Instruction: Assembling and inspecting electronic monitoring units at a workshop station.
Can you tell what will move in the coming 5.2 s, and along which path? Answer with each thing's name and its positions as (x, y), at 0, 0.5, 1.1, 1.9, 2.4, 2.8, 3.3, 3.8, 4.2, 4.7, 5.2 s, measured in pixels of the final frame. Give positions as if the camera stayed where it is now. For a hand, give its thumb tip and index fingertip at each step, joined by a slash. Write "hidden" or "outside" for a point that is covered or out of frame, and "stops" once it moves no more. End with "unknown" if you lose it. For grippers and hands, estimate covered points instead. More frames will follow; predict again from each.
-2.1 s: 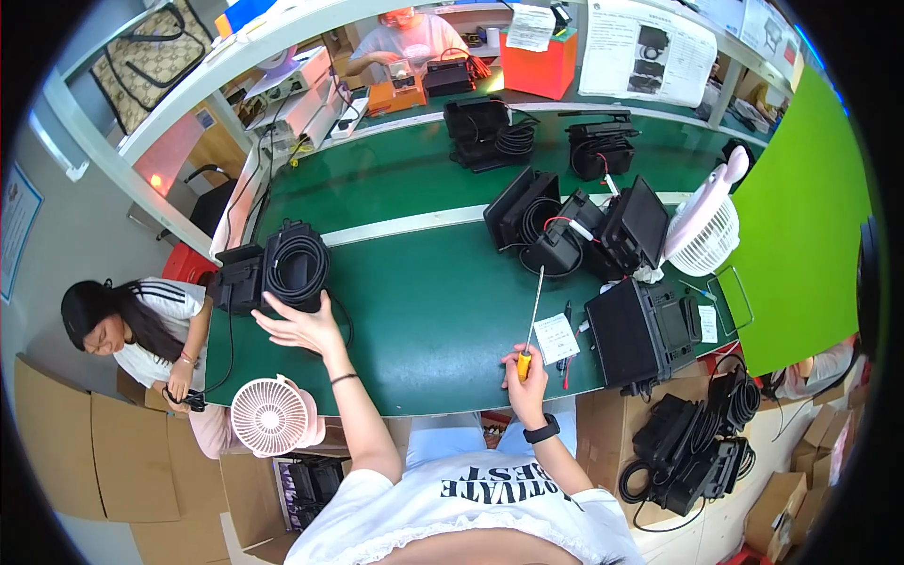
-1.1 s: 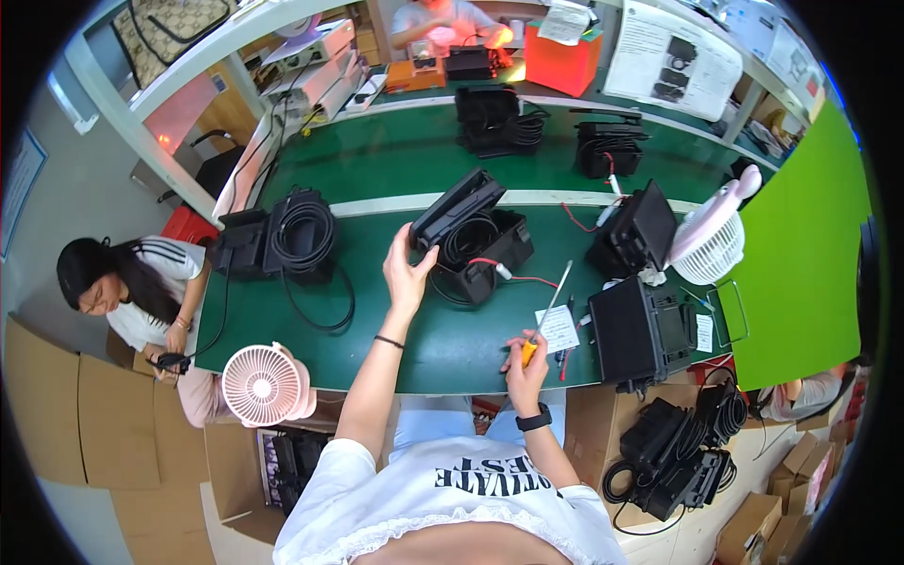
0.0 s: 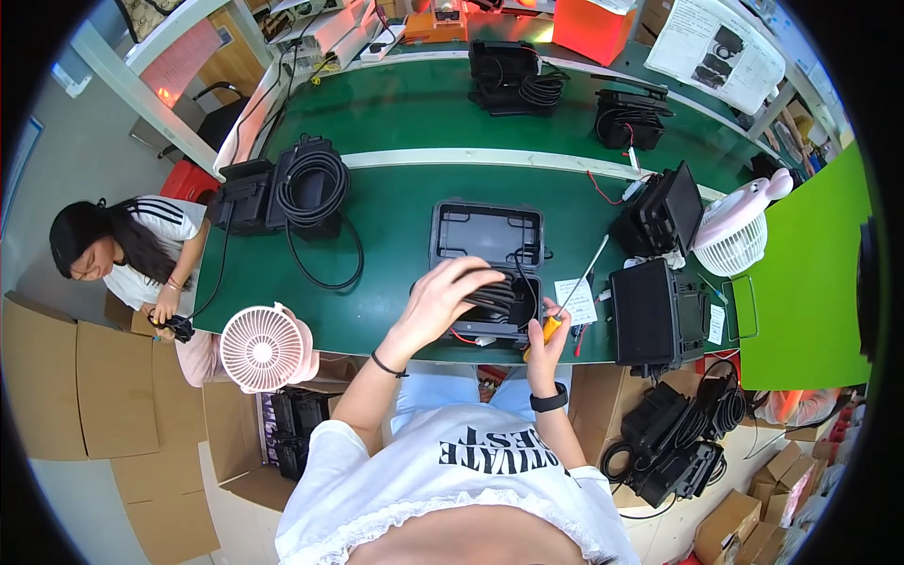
yellow-handled screwdriver: (557, 316) (551, 315) (546, 306) (544, 300) (544, 301) (566, 265) (572, 249) (570, 260) (565, 265) stops
coiled black cable: (484, 292) (346, 281) (334, 300) stops
left hand: (477, 303)/(494, 270) (395, 307)/(375, 272) (454, 328)/(472, 317) (435, 292)/(449, 274) (466, 300)/(468, 292) (478, 342)/(486, 319) (473, 339)/(474, 329) (483, 347)/(478, 290) (528, 356)/(536, 317) (526, 351)/(512, 298) (513, 356)/(484, 316)
right hand: (530, 321)/(549, 310) (525, 321)/(544, 305) (523, 310)/(540, 293) (520, 305)/(534, 287) (519, 311)/(534, 292) (543, 265)/(554, 261) (536, 259)/(559, 246) (537, 267)/(559, 259) (533, 273)/(555, 265) stops

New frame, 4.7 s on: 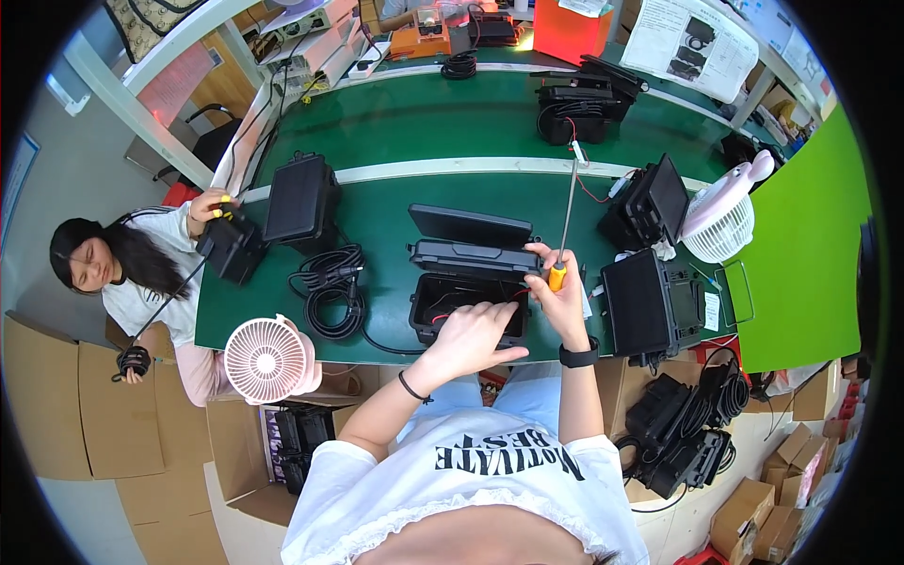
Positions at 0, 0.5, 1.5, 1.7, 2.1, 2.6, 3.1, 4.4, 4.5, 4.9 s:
yellow-handled screwdriver: (559, 264) (559, 266) (558, 266) (554, 266) (547, 262) (540, 232) (545, 238) (533, 302) (535, 306) (551, 305)
black monitor case with hinged lid: (472, 278) (471, 277) (474, 281) (470, 284) (465, 287) (468, 284) (467, 284) (470, 291) (468, 294) (463, 312)
left hand: (525, 349)/(508, 298) (512, 355)/(482, 317) (454, 336)/(438, 311) (457, 337)/(442, 313) (461, 336)/(452, 310) (460, 344)/(452, 320) (459, 350)/(453, 326) (442, 306)/(414, 291) (443, 312)/(416, 297) (438, 358)/(412, 351)
right hand: (527, 277)/(549, 266) (526, 277)/(548, 266) (526, 280)/(548, 270) (524, 280)/(544, 269) (518, 274)/(535, 263) (520, 235)/(531, 229) (529, 238)/(530, 235) (500, 332)/(519, 294) (504, 332)/(519, 299) (522, 311)/(527, 299)

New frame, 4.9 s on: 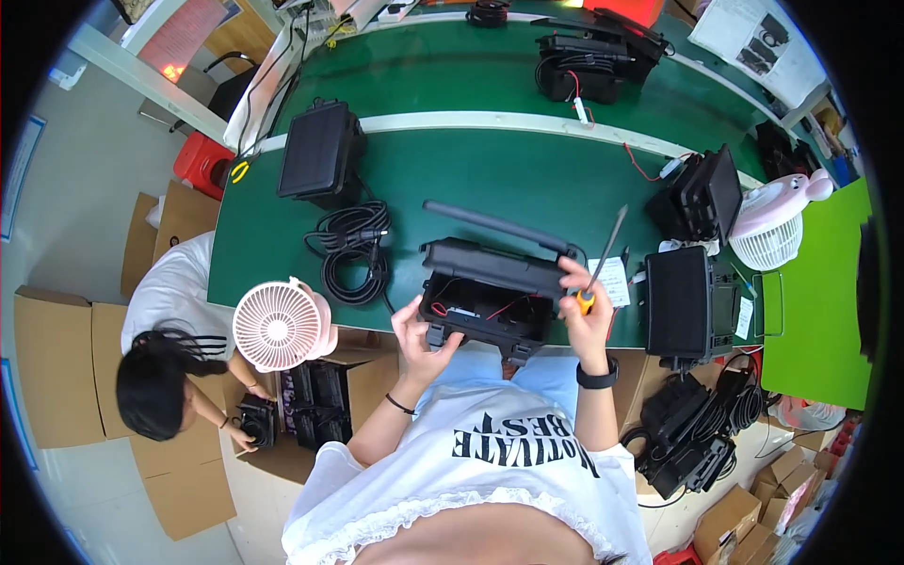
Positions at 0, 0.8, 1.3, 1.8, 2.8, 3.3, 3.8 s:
yellow-handled screwdriver: (588, 291) (565, 307) (553, 301) (556, 296) (567, 274) (562, 270) (557, 272)
black monitor case with hinged lid: (492, 287) (486, 276) (488, 267) stops
left hand: (460, 330)/(433, 323) (461, 314)/(441, 319) (453, 296)/(430, 279) (443, 269)/(436, 268) (444, 267)/(425, 223) stops
right hand: (556, 294)/(562, 281) (528, 336)/(549, 300) (521, 322)/(549, 291) (524, 316)/(551, 286) (529, 285)/(547, 276) (532, 273)/(550, 274) (527, 279)/(543, 265)

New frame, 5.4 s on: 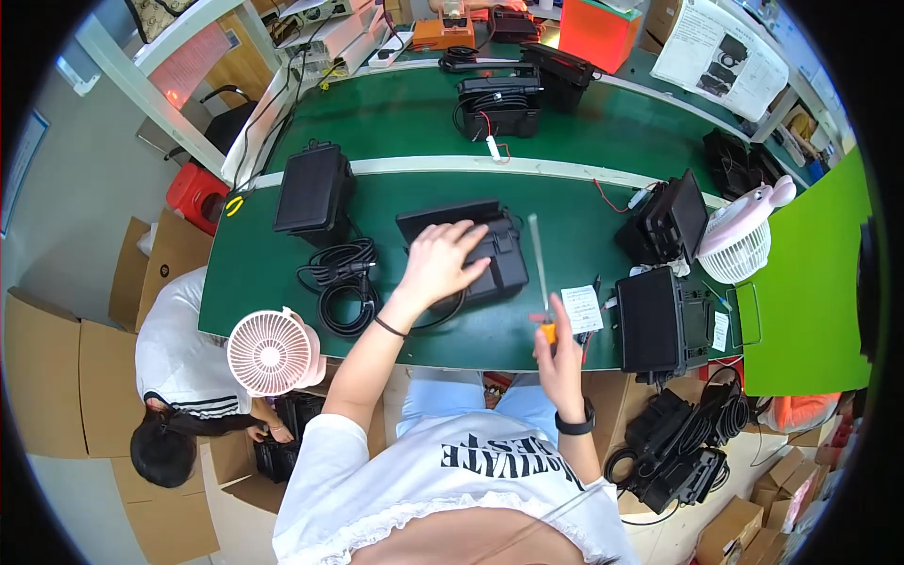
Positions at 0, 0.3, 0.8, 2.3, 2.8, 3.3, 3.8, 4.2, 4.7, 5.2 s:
yellow-handled screwdriver: (548, 322) (514, 337) (498, 322) (516, 377) (575, 305) (575, 305) (556, 311) stops
black monitor case with hinged lid: (469, 254) (457, 245) (455, 242) (456, 269) (486, 312) (470, 319) (373, 234) (358, 188) stops
coiled black cable: (347, 304) (347, 304) (347, 304) (347, 304) (347, 304) (347, 304) (347, 304) (347, 304) (281, 232) (298, 206)
left hand: (484, 266)/(483, 231) (437, 220)/(442, 218) (435, 223)/(440, 218) (418, 274)/(425, 263) (458, 355)/(446, 364) (463, 364)/(424, 312) (404, 267)/(336, 264) (387, 233)/(335, 214) (304, 234)/(288, 235) (324, 235)/(307, 215)
right hand: (542, 326)/(556, 292) (514, 344)/(516, 319) (501, 342)/(504, 316) (512, 394)/(508, 377) (549, 301)/(564, 299) (543, 298)/(561, 300) (537, 303)/(543, 308) (533, 305)/(541, 309) stops

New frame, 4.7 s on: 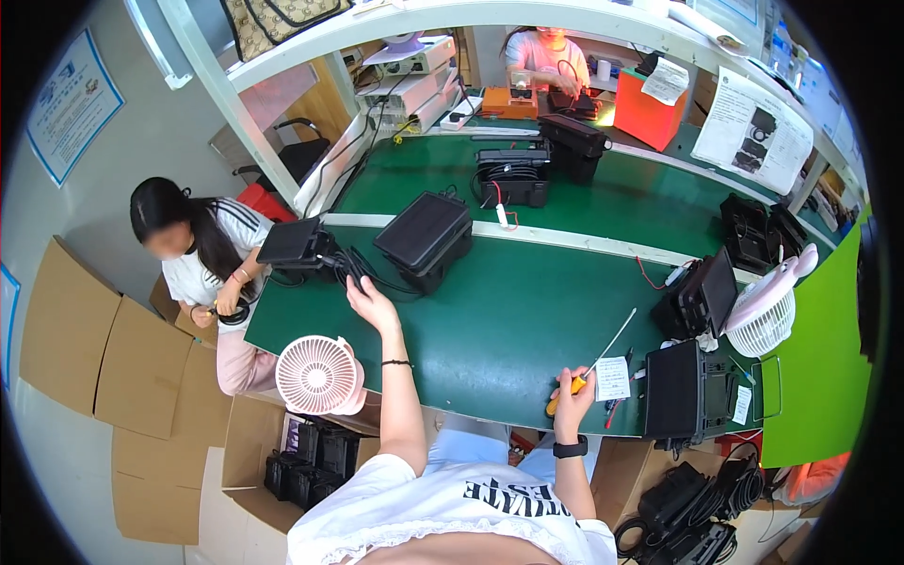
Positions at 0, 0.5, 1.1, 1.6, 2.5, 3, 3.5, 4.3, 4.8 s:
yellow-handled screwdriver: (583, 377) (582, 375) (580, 378) (582, 377) (579, 375) (578, 377) (577, 380) (560, 386) (565, 396)
black monitor case with hinged lid: (424, 239) (424, 239) (424, 239) (424, 239) (443, 239) (383, 225) (336, 238) stops
coiled black cable: (349, 268) (371, 249) (378, 265) (480, 336) (444, 237) (382, 224) (329, 231) stops
black monitor case with hinged lid: (511, 174) (511, 174) (511, 174) (511, 174) (511, 174) (511, 174) (511, 174) (486, 162) (629, 257)
left hand: (364, 275)/(347, 273) (384, 280)/(371, 258) (403, 285)/(376, 271) (464, 358)/(478, 344) (485, 274)/(431, 250) (412, 255)/(365, 240) (362, 254)/(310, 251) (499, 200)/(490, 188) (584, 317)/(585, 304)
right hand: (564, 370)/(571, 373) (563, 368)/(570, 373) (562, 370)/(569, 375) (563, 371)/(570, 374) (560, 371)/(566, 374) (560, 371)/(566, 374) (559, 374)/(566, 377) (540, 383)/(549, 386) (547, 386)/(555, 391)

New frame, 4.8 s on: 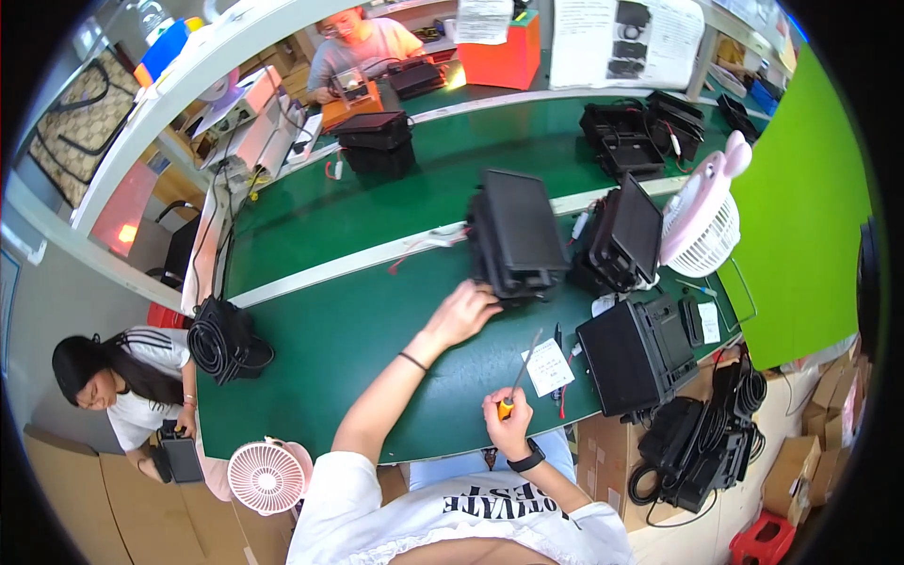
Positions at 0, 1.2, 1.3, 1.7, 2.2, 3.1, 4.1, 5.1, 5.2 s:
black monitor case with hinged lid: (376, 143) (366, 150) (365, 160) (340, 264) (383, 415) (382, 450) (405, 405) (399, 411) (397, 414)
left hand: (496, 311)/(491, 300) (380, 184)/(366, 181) (374, 195)/(360, 191) (377, 303)/(361, 300) (456, 445)/(440, 433) (394, 431)/(363, 408) (347, 401)/(319, 378) (438, 415)/(427, 387) (453, 420)/(449, 390)
right hand: (486, 397)/(496, 399) (475, 412)/(487, 413) (477, 407)/(488, 409) (482, 387)/(489, 387) (480, 399)/(482, 388) (490, 406)/(501, 397) (500, 409)/(512, 404) (492, 410)/(506, 404) (491, 411)/(506, 405)

